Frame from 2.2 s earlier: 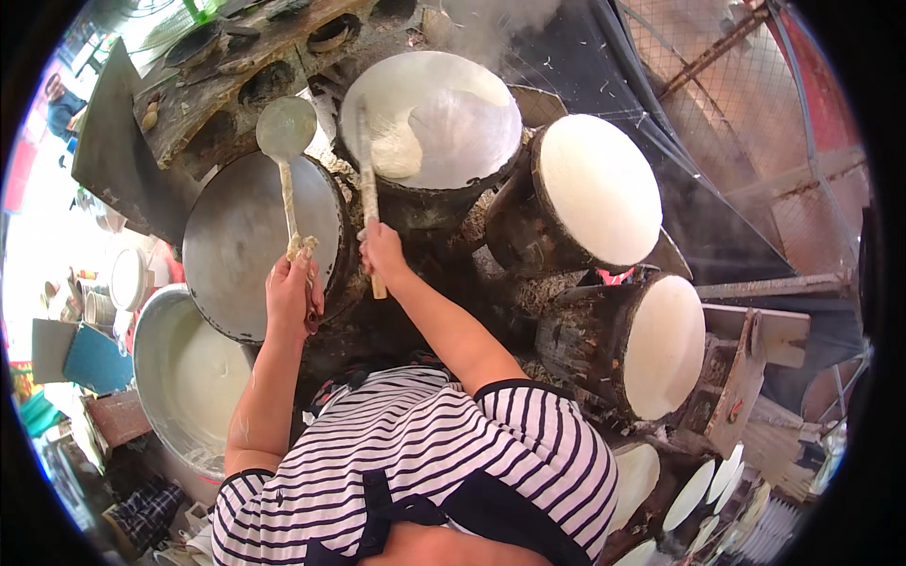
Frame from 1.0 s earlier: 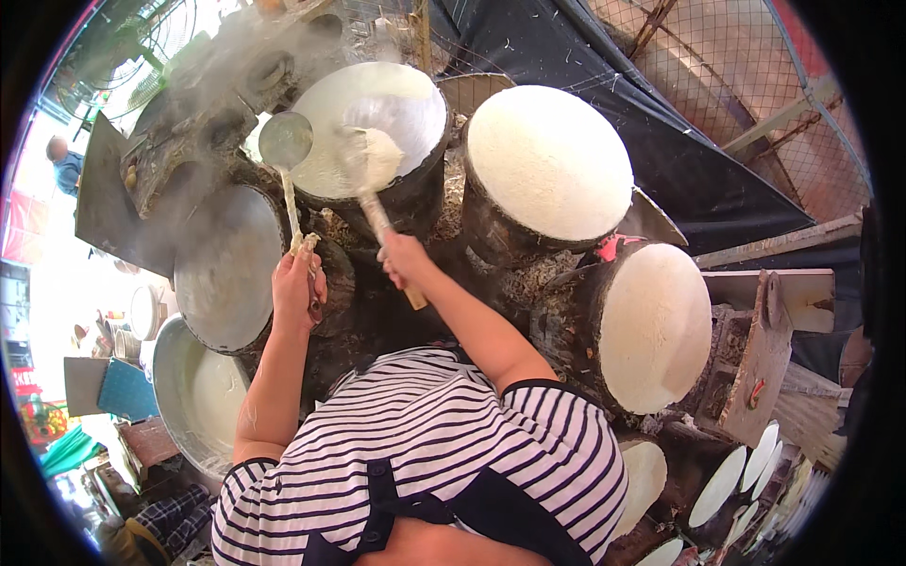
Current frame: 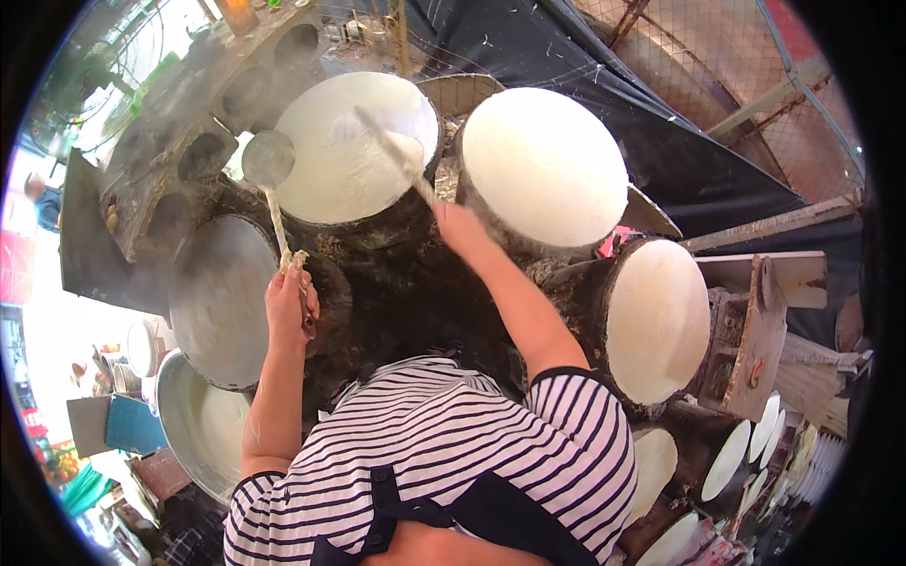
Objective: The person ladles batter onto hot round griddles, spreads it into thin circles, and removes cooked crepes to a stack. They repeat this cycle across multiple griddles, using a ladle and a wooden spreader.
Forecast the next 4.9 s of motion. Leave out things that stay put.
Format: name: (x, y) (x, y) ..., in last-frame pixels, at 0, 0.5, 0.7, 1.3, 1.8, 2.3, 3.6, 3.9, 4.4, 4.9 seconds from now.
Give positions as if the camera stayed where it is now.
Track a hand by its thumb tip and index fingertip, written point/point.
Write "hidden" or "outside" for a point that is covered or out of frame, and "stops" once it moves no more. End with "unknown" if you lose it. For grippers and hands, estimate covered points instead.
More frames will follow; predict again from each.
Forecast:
metal ladle: (275, 209) (253, 214) (255, 206) (285, 201) (294, 199) (286, 198) (271, 187) (166, 213) (160, 425) (189, 450)
long flat wooden spreader: (406, 167) (422, 153) (427, 108) (439, 152) (429, 177) (382, 157) (332, 202) (376, 169) (428, 152) (230, 408)
left hand: (297, 261)/(304, 268) (274, 269)/(282, 277) (272, 266)/(280, 273) (296, 253)/(304, 255) (304, 248)/(311, 259) (299, 247)/(306, 259) (251, 208)/(252, 218) (149, 255)/(150, 270) (154, 444)/(156, 424) (200, 474)/(206, 459)
right hand: (438, 211)/(444, 212) (450, 186)/(447, 161) (436, 141)/(438, 119) (435, 188)/(439, 166) (425, 224)/(436, 197) (407, 201)/(406, 174) (348, 236)/(351, 215) (416, 205)/(402, 183) (439, 190)/(441, 167) (272, 425)/(257, 401)

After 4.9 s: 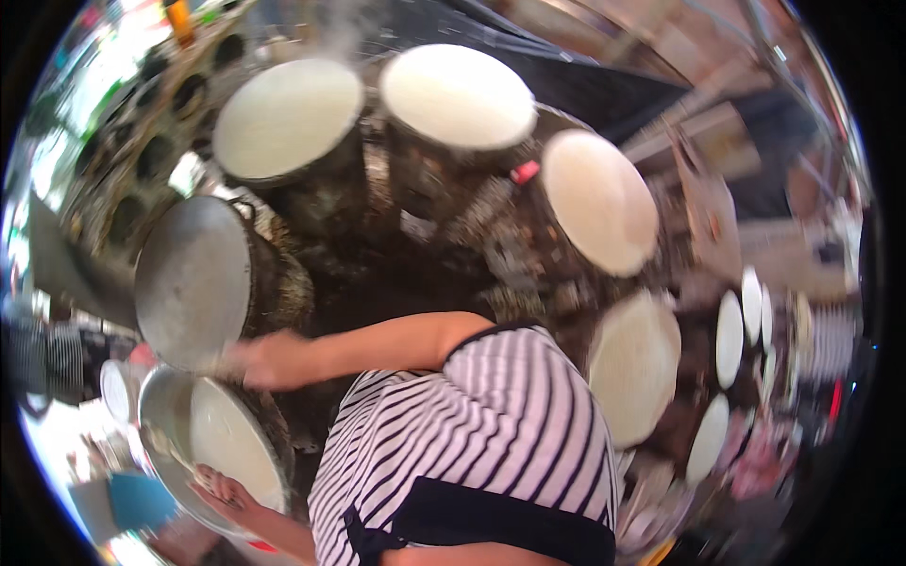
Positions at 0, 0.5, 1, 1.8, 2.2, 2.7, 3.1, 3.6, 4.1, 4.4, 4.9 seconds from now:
metal ladle: (176, 454) (235, 482) (272, 502) (274, 500) (249, 498) (249, 498) (243, 465) (239, 441) (147, 520) (207, 490) (142, 354)
long flat wooden spreader: (210, 368) (249, 490) (279, 504) (279, 502) (260, 503) (277, 516) (245, 442) (249, 425) (120, 448) (163, 380) (256, 234)
thin round crepe: (633, 368) (633, 368) (640, 386) (567, 506) (566, 518) hidden hidden hidden hidden hidden hidden
left hand: (193, 481)/(195, 462) (253, 499)/(247, 480) (290, 511)/(276, 494) (283, 512)/(277, 498) (247, 503)/(250, 501) (268, 504)/(275, 499) (261, 464)/(271, 465) (254, 440)/(257, 442) (178, 521)/(184, 518) (218, 498)/(225, 505) (165, 388)/(172, 394)
right hand: (256, 378)/(237, 356) (499, 377)/(509, 364) (630, 386)/(627, 385) (545, 547)/(543, 543) (565, 529)/(560, 528) (296, 512)/(304, 515) (255, 420)/(257, 417) (264, 411)/(266, 408) (149, 386)/(136, 399) (189, 354)/(175, 358) (292, 276)/(286, 273)

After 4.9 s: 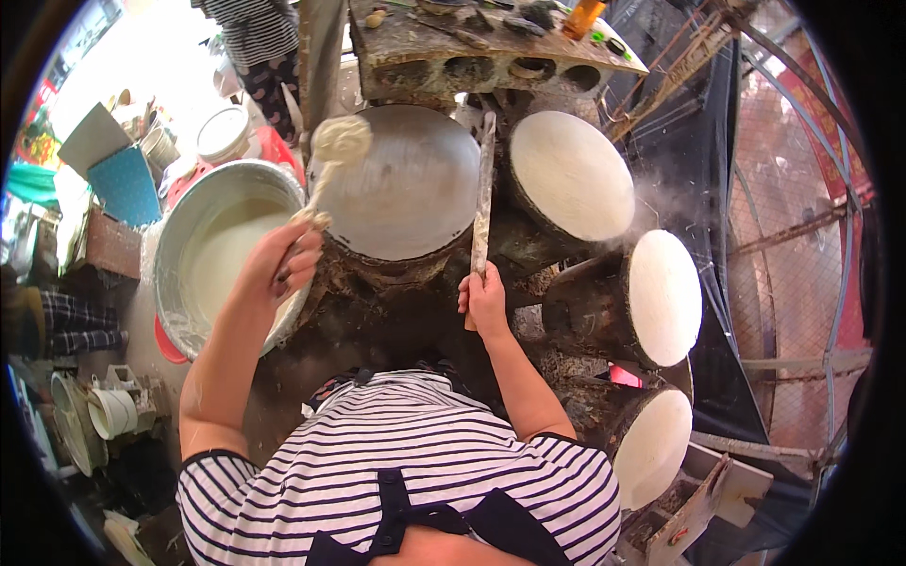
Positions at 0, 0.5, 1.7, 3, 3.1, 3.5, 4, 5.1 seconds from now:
metal ladle: (324, 178) (427, 163) (345, 141) (253, 222) (252, 229) (257, 231) (261, 254) (238, 328)
long flat wooden spreader: (483, 219) (465, 208) (460, 170) (421, 153) (402, 157) (408, 157) (393, 153) (389, 178)
left hand: (306, 222)/(307, 234) (412, 209)/(403, 200) (357, 203)/(357, 205) (281, 260)/(288, 264) (281, 264)/(288, 268) (288, 271)/(294, 281) (293, 287)/(300, 297) (274, 351)/(284, 360)
right hand: (470, 274)/(467, 266) (462, 262)/(460, 248) (456, 220)/(462, 205) (433, 194)/(434, 178) (423, 199)/(422, 184) (430, 189)/(424, 175) (431, 175)/(418, 164) (457, 163)/(442, 165)

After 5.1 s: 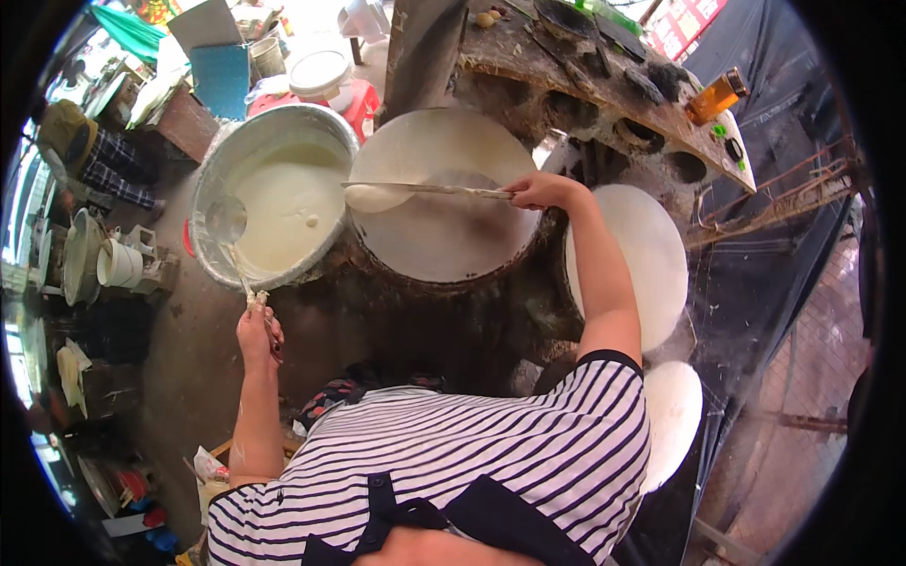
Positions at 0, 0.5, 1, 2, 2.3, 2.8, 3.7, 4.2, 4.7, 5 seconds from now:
metal ladle: (238, 265) (250, 242) (239, 247) (252, 258) (258, 262) (265, 268) (250, 273) (255, 268) (262, 259) (271, 244)
long flat wooden spreader: (442, 190) (366, 213) (350, 236) (399, 288) (396, 294) (431, 294) (508, 241) (516, 235) (516, 240) (482, 237)
left hand: (259, 299)/(265, 311) (258, 276)/(260, 286) (245, 281)/(245, 290) (262, 288)/(260, 297) (270, 291)/(269, 300) (279, 294)/(279, 302) (265, 301)/(267, 308) (267, 297)/(268, 304) (275, 288)/(277, 299) (278, 283)/(280, 291)
right hand: (515, 205)/(502, 200) (361, 252)/(354, 257) (341, 263)/(329, 272) (398, 308)/(383, 322) (401, 314)/(387, 329) (442, 321)/(437, 336) (517, 279)/(524, 288) (502, 274)/(518, 254) (498, 287)/(514, 266) (481, 288)/(496, 262)

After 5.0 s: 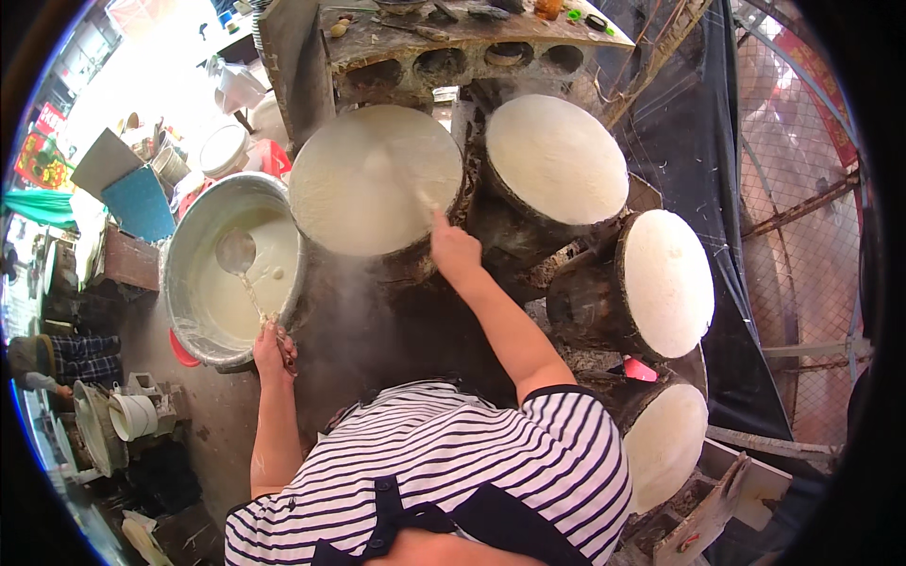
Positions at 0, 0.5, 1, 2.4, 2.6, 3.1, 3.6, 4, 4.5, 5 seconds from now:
metal ladle: (251, 290) (282, 220) (331, 198) (219, 274) (215, 282) (245, 271) (266, 302) (253, 301) (241, 299) (231, 298)
long flat wooden spreader: (422, 195) (384, 177) (358, 248) (389, 195) (387, 170) (246, 288) (282, 298) (268, 288) (268, 296) (241, 301)
thin round crepe: (664, 447) (664, 447) (664, 447) (664, 447) (664, 447) (664, 447) (659, 451) (673, 539) outside outside
left hand: (271, 321)/(277, 328) (302, 267)/(304, 273) (336, 241)/(334, 242) (210, 311)/(216, 310) (205, 311)/(216, 303) (235, 289)/(245, 281) (287, 316)/(292, 299) (276, 303)/(285, 293) (271, 306)/(284, 301) (249, 309)/(261, 307)
right hand: (444, 238)/(444, 211) (414, 212)/(404, 188) (357, 276)/(364, 258) (393, 228)/(392, 207) (388, 206)/(393, 208) (306, 321)/(311, 316) (624, 463)/(629, 460) outside outside outside

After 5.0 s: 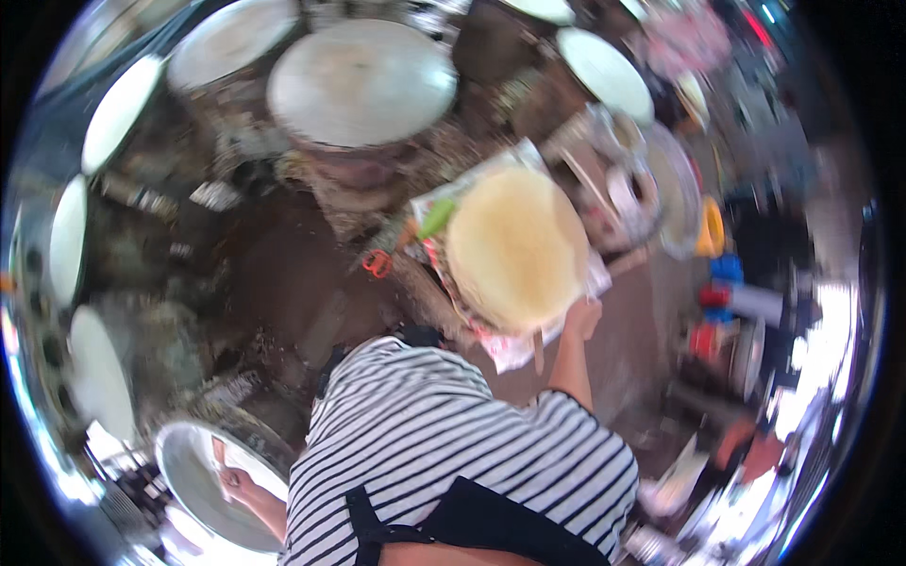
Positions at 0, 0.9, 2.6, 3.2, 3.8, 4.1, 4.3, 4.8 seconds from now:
metal ladle: (224, 478) (252, 480) (203, 530) (215, 549) (109, 414) (159, 106) (314, 16) (397, 76)
long flat wooden spreader: (222, 468) (198, 438) (137, 481) (205, 468) (189, 230) (352, 132) (430, 152) (404, 172)
left hand: (226, 461)/(223, 449) (255, 465)/(259, 457) (216, 530)/(215, 526) (248, 559)/(255, 561) (143, 466)/(148, 458) (134, 183)/(149, 178) (268, 64)/(285, 68) (362, 107)/(362, 103)
right hand: (577, 291)/(578, 296) (196, 411)/(197, 406) (113, 419)/(113, 434) (201, 429)/(209, 426) (235, 267)/(235, 276) (359, 197)/(353, 205) (411, 212)/(404, 215) (373, 212)/(369, 212)

